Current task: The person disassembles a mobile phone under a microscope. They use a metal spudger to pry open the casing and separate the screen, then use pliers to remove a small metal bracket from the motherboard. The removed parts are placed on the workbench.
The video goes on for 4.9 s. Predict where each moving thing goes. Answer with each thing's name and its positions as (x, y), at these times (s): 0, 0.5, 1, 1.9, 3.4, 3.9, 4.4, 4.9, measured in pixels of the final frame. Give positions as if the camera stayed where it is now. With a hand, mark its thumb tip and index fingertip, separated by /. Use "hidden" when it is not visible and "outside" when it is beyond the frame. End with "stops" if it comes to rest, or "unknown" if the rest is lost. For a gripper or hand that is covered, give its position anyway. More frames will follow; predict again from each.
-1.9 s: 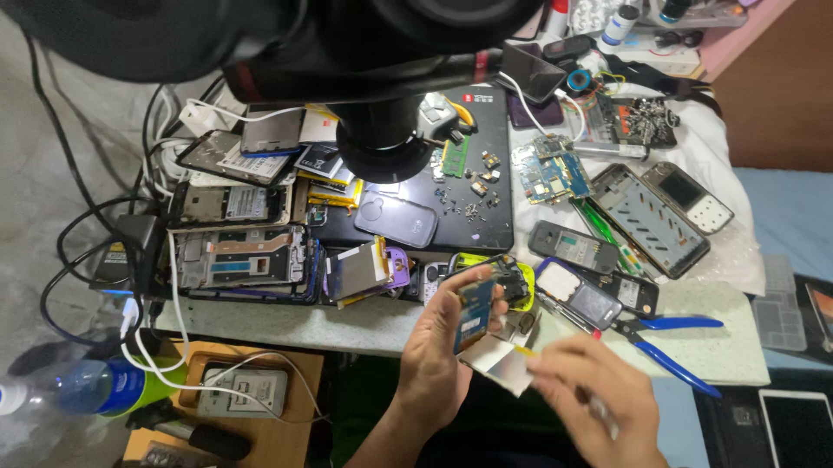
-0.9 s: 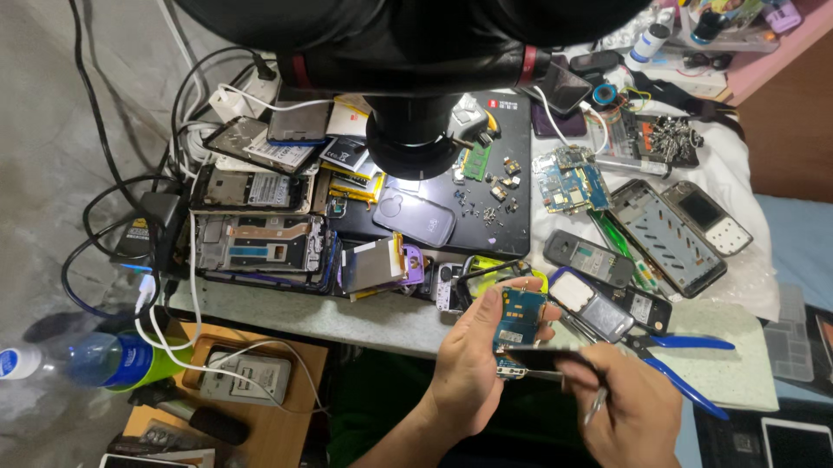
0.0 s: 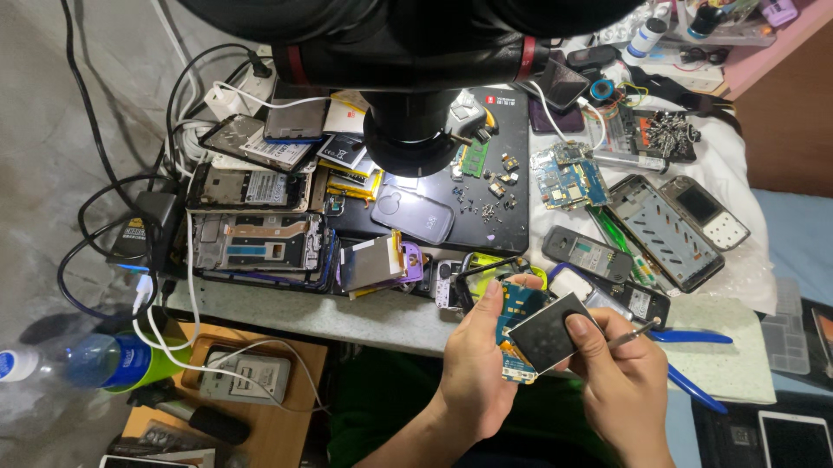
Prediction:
blue phone motherboard: (518, 325) (522, 323) (518, 328) (416, 311) (471, 331) (531, 336) (556, 334) (557, 332)
small LCD screen with silver back: (553, 333) (563, 334) (565, 344) (568, 315) (493, 274) stops
metal spudger: (627, 338) (641, 347) (647, 365) (631, 353) (552, 361) (605, 341) (607, 348) (604, 358)
left hand: (489, 286)/(535, 286) (490, 285)/(535, 282) (484, 292)/(529, 289) (375, 280)/(418, 262) (434, 292)/(481, 279) (507, 331)/(518, 291) (547, 356)/(526, 294) (533, 341)/(526, 346)
right hand: (580, 323)/(561, 327) (589, 320)/(573, 325) (595, 334)/(579, 336) (598, 333)/(593, 317) (510, 364)/(513, 343) (560, 356)/(551, 340) (571, 358)/(559, 365) (567, 361)/(553, 355)

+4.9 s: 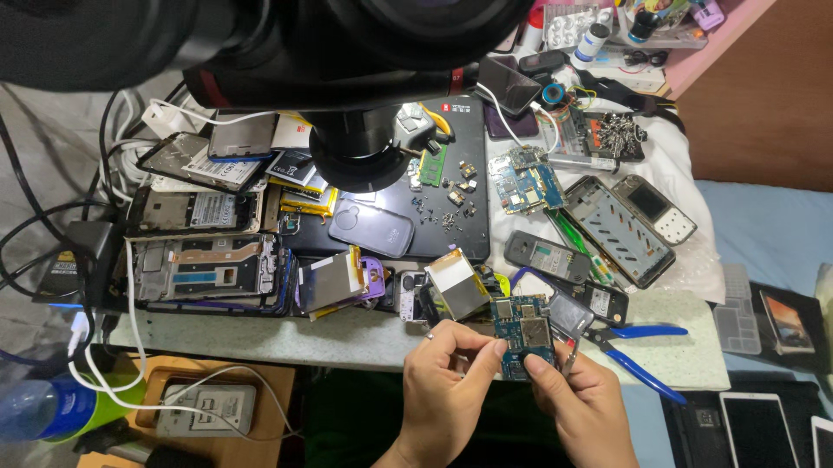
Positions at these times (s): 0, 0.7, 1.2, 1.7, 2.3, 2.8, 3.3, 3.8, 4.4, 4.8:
blue phone motherboard: (523, 335) (517, 344) (517, 344) (491, 323) (465, 343) (475, 354) (513, 396) (499, 402) (489, 413) (463, 400)
metal spudger: (570, 358) (567, 363) (564, 366) (579, 339) (586, 291) (612, 313) (596, 311) stops
yellow-green phone casing with black frame: (479, 294) (479, 294) (479, 294) (479, 294) (479, 294) (479, 294) (479, 294) (457, 312) stops
small metal shield bracket: (535, 333) (529, 343) (529, 344) (499, 314) (468, 333) (479, 345) (521, 391) (507, 397) (496, 409) (471, 398)
left hand: (499, 347)/(492, 353) (509, 358)/(493, 357) (512, 356)/(496, 362) (478, 331)/(486, 325) (458, 355)/(454, 343) (472, 368)/(457, 343) (504, 409)/(500, 384) (490, 419)/(490, 389) (478, 429)/(475, 404) (452, 415)/(451, 392)
right hand: (535, 363)/(522, 357) (532, 373)/(516, 357) (531, 375)/(515, 360) (557, 348)/(544, 336) (609, 310)/(611, 298) (660, 330)/(663, 317) (546, 359)/(561, 326) (462, 335)/(475, 282) (471, 344)/(478, 282) (468, 340)/(480, 286)

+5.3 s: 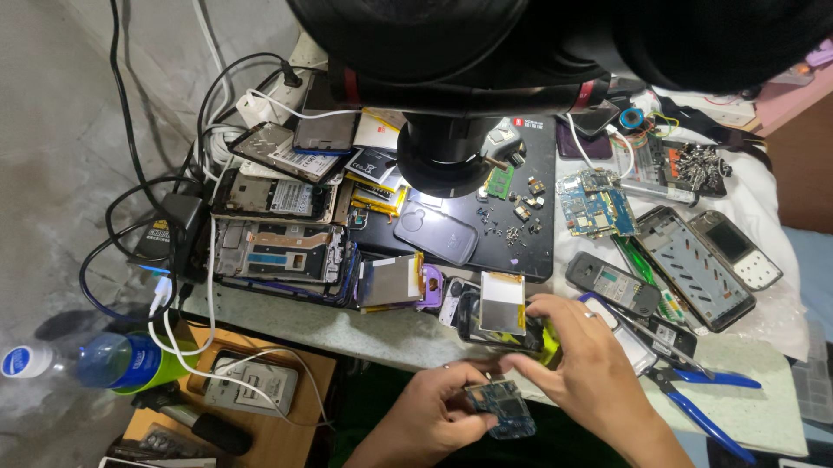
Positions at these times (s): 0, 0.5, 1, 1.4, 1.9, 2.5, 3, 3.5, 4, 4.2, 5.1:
blue phone motherboard: (501, 408) (466, 381) (468, 391) (474, 405) (479, 399) (482, 404) (485, 401) (473, 404) (471, 402) (472, 401) (491, 387)
small LCD screen with silver back: (502, 303) (501, 302) (502, 280) (498, 321) (498, 321) (498, 321) (498, 321) (497, 321) (487, 336) (493, 319) (469, 291)
yellow-green phone casing with black frame: (510, 330) (510, 331) (507, 332) (506, 345) (496, 329) (434, 232) stops
small metal shield bracket: (510, 407) (472, 374) (475, 387) (481, 409) (488, 402) (491, 406) (495, 405) (483, 405) (480, 403) (481, 400) (498, 380)
left hand: (491, 421)/(489, 397) (457, 396)/(460, 361) (457, 407)/(455, 386) (461, 417)/(466, 387) (464, 416)/(461, 388) (470, 415)/(471, 395) (471, 414)/(471, 393) (461, 414)/(455, 397) (461, 415)/(456, 397) (462, 414)/(459, 394) (482, 397)/(476, 349)
right hand: (513, 358)/(535, 307) (510, 354)/(532, 306) (510, 364)/(530, 309) (519, 386)/(527, 330) (516, 374)/(518, 311) (447, 265)/(458, 212) (469, 283)/(477, 234) (518, 350)/(495, 312) (499, 365)/(483, 313) (494, 347)/(485, 291) (537, 319)/(543, 294)

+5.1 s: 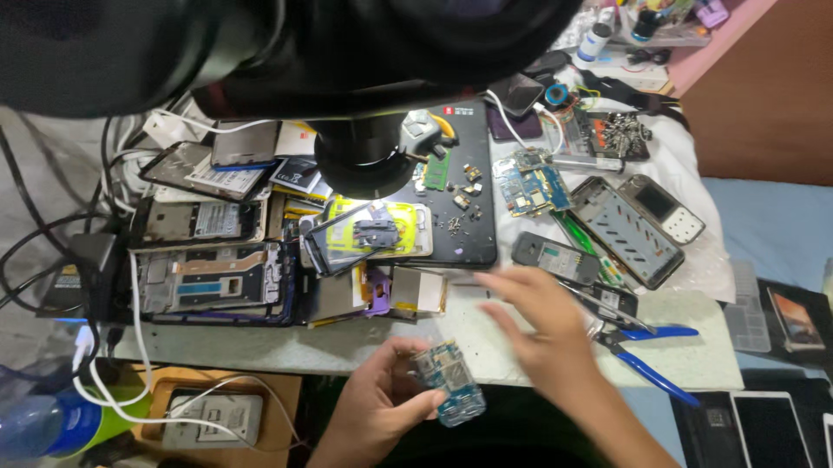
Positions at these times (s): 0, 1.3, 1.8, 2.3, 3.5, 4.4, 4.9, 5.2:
blue phone motherboard: (450, 383) (493, 329) (491, 332) (486, 325) (495, 319) stops
blue-handled pliers: (638, 348) (638, 348) (652, 352) (665, 358) (555, 385) (541, 371) (536, 369) (535, 369)
small metal shield bracket: (457, 376) (500, 322) (498, 325) (491, 316) (499, 312) (500, 306) (492, 309) (493, 310)
left hand: (442, 396)/(433, 348) (478, 339)/(472, 301) (479, 342)/(471, 308) (471, 333)/(465, 299) (480, 334)/(470, 300) (491, 337)/(470, 287) stops
right hand: (486, 310)/(488, 285) (562, 354)/(568, 342) (647, 377)/(660, 358) (668, 387)/(679, 372) (545, 422)/(558, 365) (543, 390)/(552, 335) (537, 384)/(545, 336) (533, 374)/(541, 337)

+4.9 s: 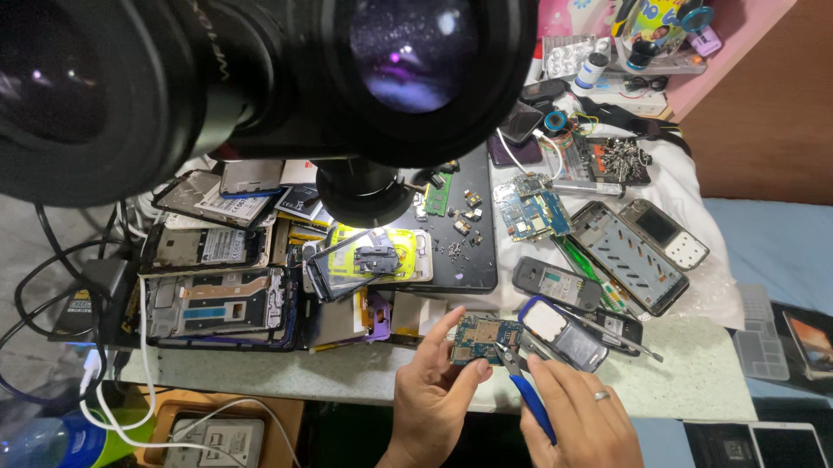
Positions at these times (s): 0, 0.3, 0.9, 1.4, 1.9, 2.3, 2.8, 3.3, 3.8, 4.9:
left hand: (484, 365)/(463, 310) (480, 362)/(463, 310) (480, 363)/(468, 310) (479, 354)/(466, 304) (477, 348)/(462, 301) (480, 353)/(459, 310) stops
right hand: (532, 408)/(538, 359) (527, 397)/(534, 360) (527, 397)/(533, 365) (526, 401)/(528, 366) (525, 398)/(533, 362) (524, 404)/(534, 356) (522, 400)/(528, 359) (520, 400)/(527, 359) (524, 400)/(531, 361) (514, 398)/(526, 356)

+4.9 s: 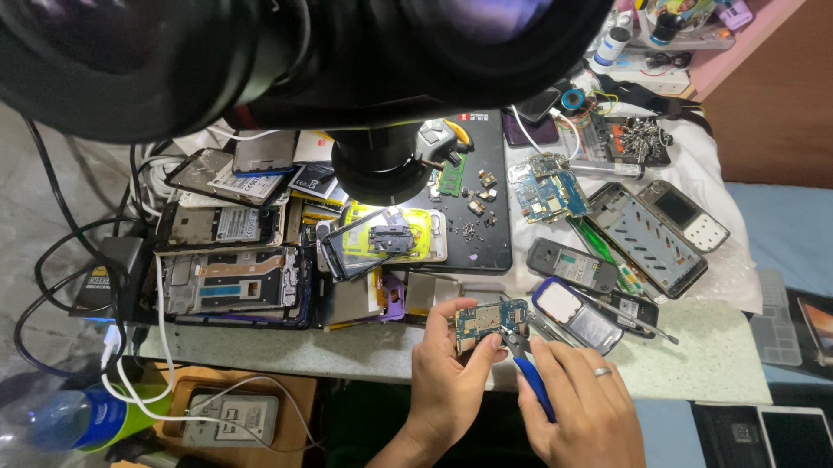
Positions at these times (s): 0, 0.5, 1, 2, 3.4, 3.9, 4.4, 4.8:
blue phone motherboard: (492, 324) (493, 326) (495, 328) (504, 337) (511, 354) (511, 335) (489, 328) (492, 326)
blue-handled pliers: (530, 376) (535, 377) (537, 376) (555, 381) (591, 370) (561, 358) (544, 361) (656, 308)
small metal shield bracket: (488, 317) (490, 320) (493, 321) (512, 331) (515, 337) (513, 321) (504, 318) (575, 258)
left hand: (495, 338)/(479, 303) (496, 338)/(480, 304) (495, 341)/(484, 307) (503, 343)/(503, 302) (501, 354)/(498, 303) (496, 334)/(491, 295) (498, 333)/(506, 313) (498, 331)/(505, 318)
right hand: (525, 382)/(538, 340) (529, 384)/(537, 344) (535, 385)/(540, 347) (548, 378)/(559, 344) (587, 381)/(579, 328) (566, 370)/(566, 332) (548, 368)/(553, 337) (643, 323)/(659, 280)

